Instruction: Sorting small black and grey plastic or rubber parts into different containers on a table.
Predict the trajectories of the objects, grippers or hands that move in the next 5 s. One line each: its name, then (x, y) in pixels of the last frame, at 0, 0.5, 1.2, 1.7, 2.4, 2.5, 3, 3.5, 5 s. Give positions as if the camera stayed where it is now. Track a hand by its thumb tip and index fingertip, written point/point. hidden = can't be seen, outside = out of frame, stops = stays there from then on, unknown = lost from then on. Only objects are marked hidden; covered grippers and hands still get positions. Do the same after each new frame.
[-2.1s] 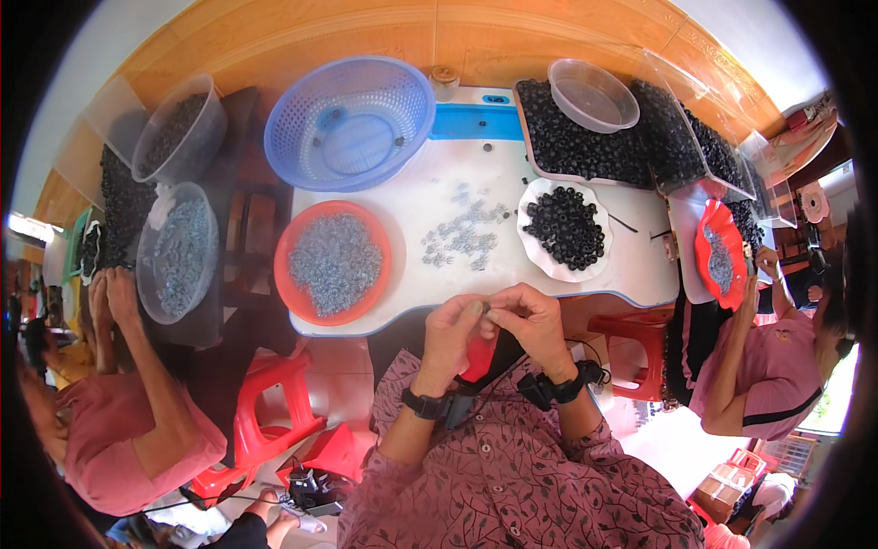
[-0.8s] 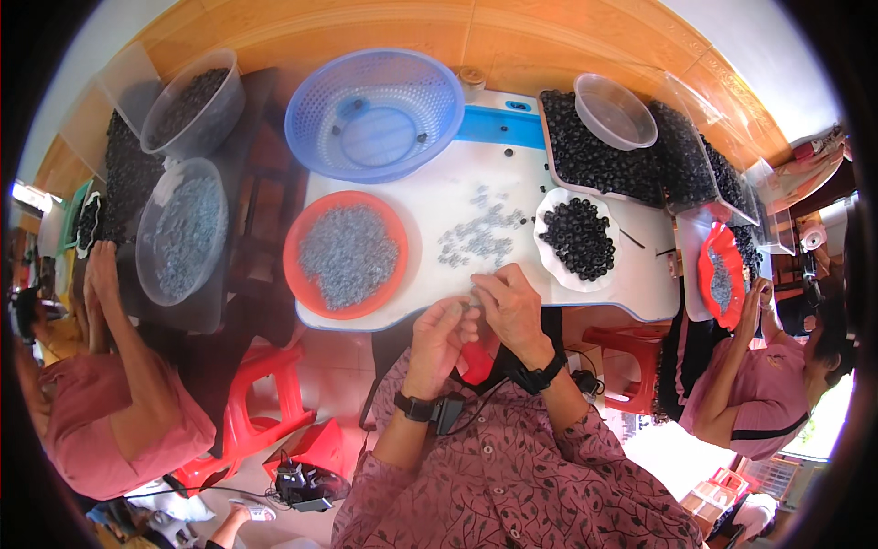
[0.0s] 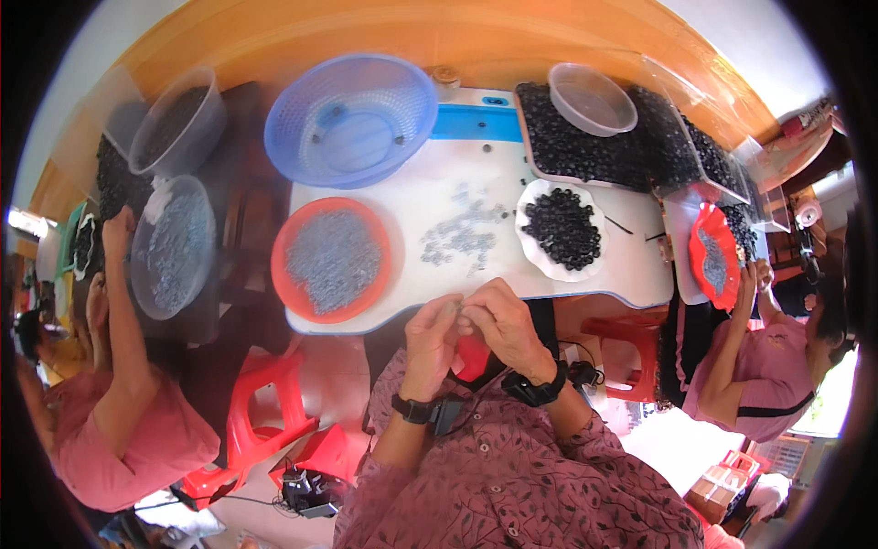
small dark grey round part: (460, 305) (474, 308) (475, 308) (469, 308) (465, 306) (464, 306) (476, 301) (483, 299) (487, 301)
small black ring: hidden hidden hidden (497, 276) (499, 281) (498, 282) (496, 292) (496, 297) (491, 300)
left hand: (451, 305)/(459, 295) (468, 309)/(477, 301) (466, 305)/(476, 298) (459, 307)/(469, 297) (456, 306)/(467, 296) (455, 306)/(467, 296) (463, 302)/(477, 292) (468, 299)/(483, 288) (476, 299)/(485, 287)
right hand: (474, 306)/(473, 302) (482, 307)/(487, 310) (528, 233)/(528, 229) (501, 282)/(502, 267) (505, 285)/(501, 271) (505, 284)/(501, 273) (501, 292)/(496, 280) (501, 301)/(498, 294) (495, 306)/(497, 299)

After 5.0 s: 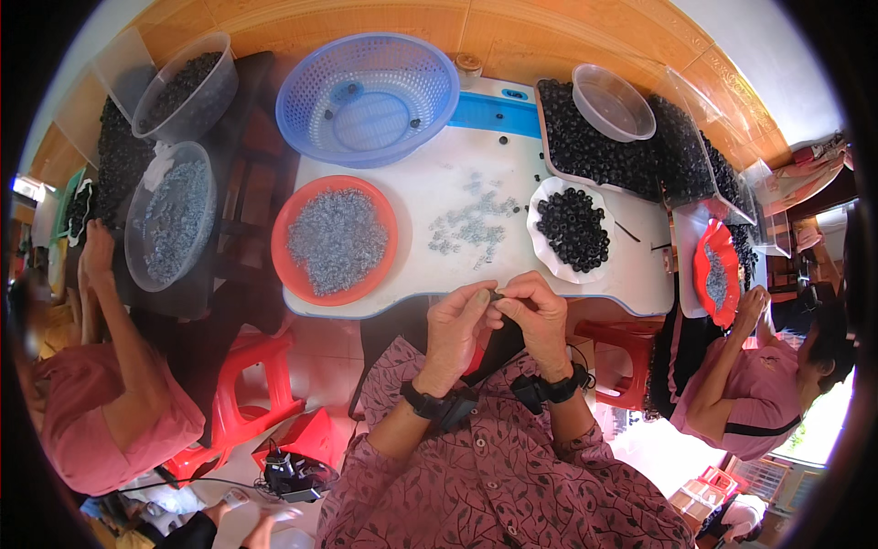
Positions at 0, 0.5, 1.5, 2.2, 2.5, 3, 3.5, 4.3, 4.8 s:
small dark grey round part: (494, 295) (492, 297) (483, 302) (466, 300) (467, 297) (479, 288) (487, 292) (424, 167) (387, 100)
left hand: (482, 293)/(493, 281) (481, 295)/(493, 285) (474, 300)/(481, 292) (454, 300)/(470, 293) (458, 296)/(470, 287) (462, 289)/(481, 275) (484, 298)/(490, 283) (368, 136)/(375, 136) (473, 272)/(466, 262)

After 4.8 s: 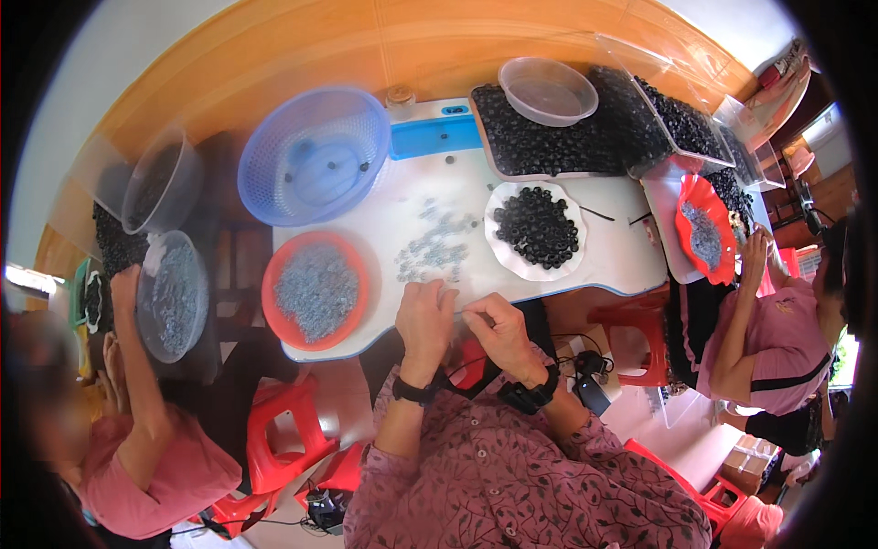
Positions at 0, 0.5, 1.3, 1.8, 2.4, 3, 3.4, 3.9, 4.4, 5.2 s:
left hand: (450, 292)/(441, 284) (472, 296)/(475, 300) (510, 244)/(505, 236) (507, 254)/(511, 242) (506, 252)/(507, 242) (507, 251)/(509, 245) (510, 254)/(511, 249) (513, 253)/(511, 246) (482, 269)/(490, 268) (525, 252)/(518, 246)
right hand: (467, 314)/(471, 309) (483, 304)/(481, 292) (516, 293)/(516, 288) (520, 293)/(521, 289) (518, 295)/(519, 290) stops

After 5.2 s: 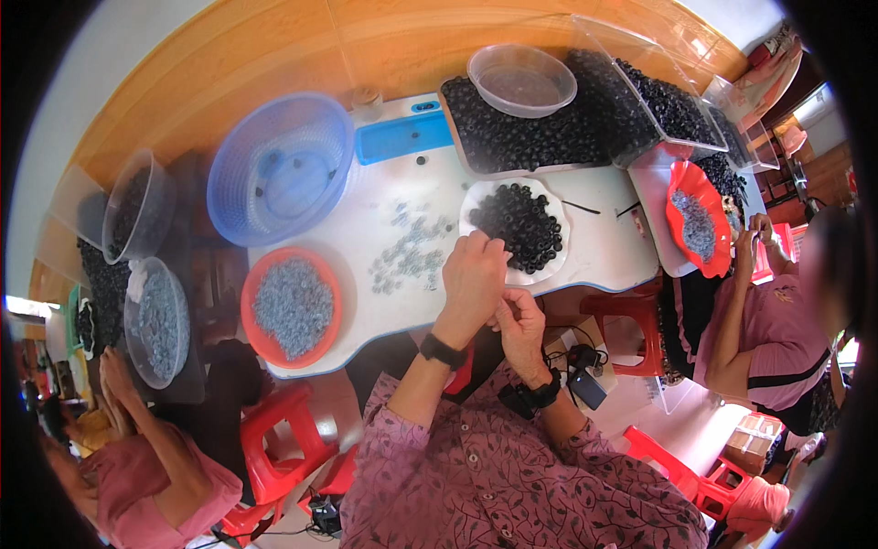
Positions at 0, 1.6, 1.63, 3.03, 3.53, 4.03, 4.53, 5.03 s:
left hand: (504, 254)/(497, 248) (428, 323)/(438, 308) (428, 323)/(437, 309) (439, 330)/(445, 323) (427, 331)/(436, 316) (412, 325)/(427, 313) (414, 324)/(428, 317) (420, 327)/(432, 318)
right hand: (496, 299)/(495, 295) (461, 298)/(461, 291) (459, 297)/(459, 291) (454, 328)/(452, 324) (461, 315)/(459, 308) (450, 306)/(451, 301) (473, 302)/(472, 296) (469, 291)/(471, 285)

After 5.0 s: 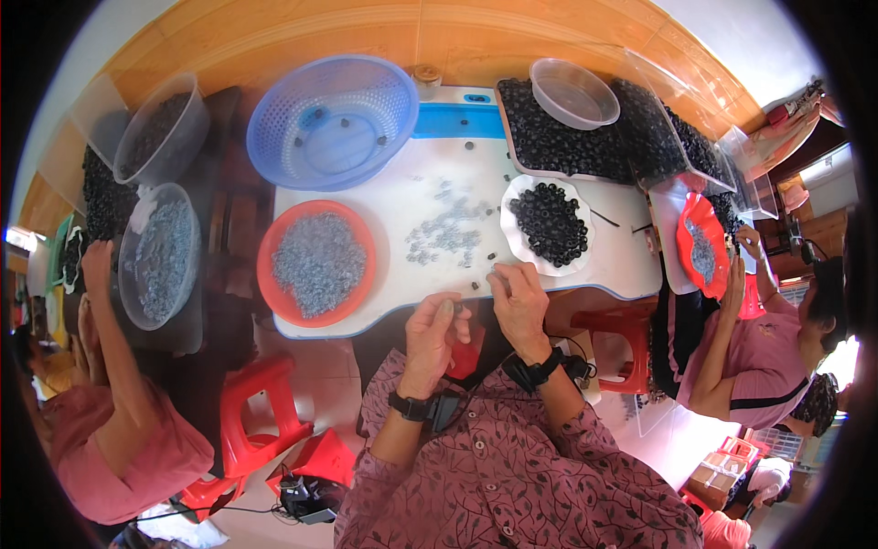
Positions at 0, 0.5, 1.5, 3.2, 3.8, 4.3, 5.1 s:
small dark grey round part: (456, 305) (459, 302) (470, 308) stops
small black ring: (475, 285) (475, 285) (475, 285) (481, 294) (474, 300) (485, 297) (480, 303)
right hand: (496, 277)/(499, 271) (493, 289)/(493, 287) (479, 312)/(482, 309) (487, 294)/(484, 290) (480, 310)/(473, 292) (489, 302)/(485, 292) (486, 308)/(481, 297)

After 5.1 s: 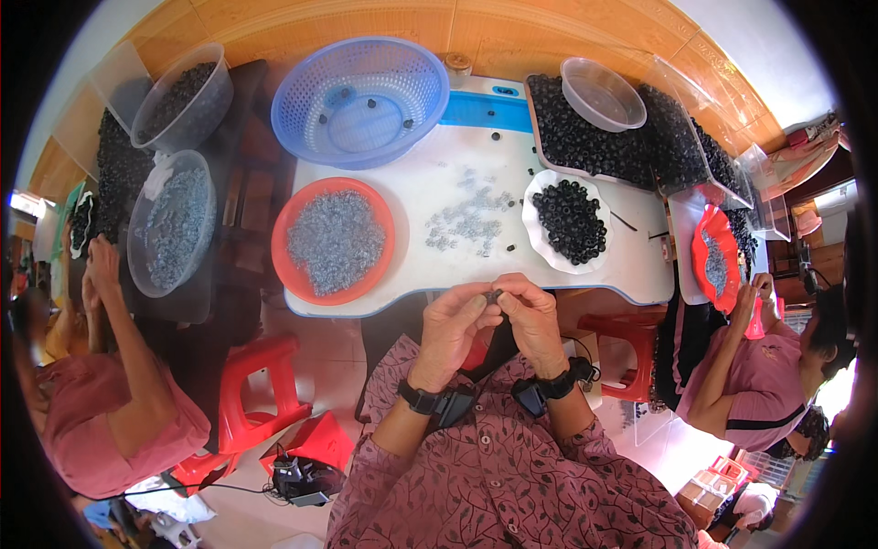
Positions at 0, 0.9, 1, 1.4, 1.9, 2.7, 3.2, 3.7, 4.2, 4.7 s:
small dark grey round part: (491, 295) (492, 299) (492, 299) (492, 301) (492, 301) (487, 303) (477, 301) (456, 280) (364, 141) (353, 114)
left hand: (476, 298)/(486, 285) (479, 298)/(484, 288) (479, 300)/(487, 291) (481, 300)/(490, 294) (482, 302)/(491, 295) (476, 303)/(489, 300) (470, 302)/(481, 295) (446, 276)/(459, 273) (351, 133)/(366, 136) (455, 234)/(455, 230)
right hand: (502, 300)/(498, 288) (499, 303)/(496, 294) (498, 305)/(496, 296) (498, 306)/(496, 296) (501, 306)/(496, 294) (496, 315)/(495, 306) (498, 309)/(494, 297) (497, 302)/(492, 293) (501, 295)/(498, 286) (505, 290)/(505, 280)

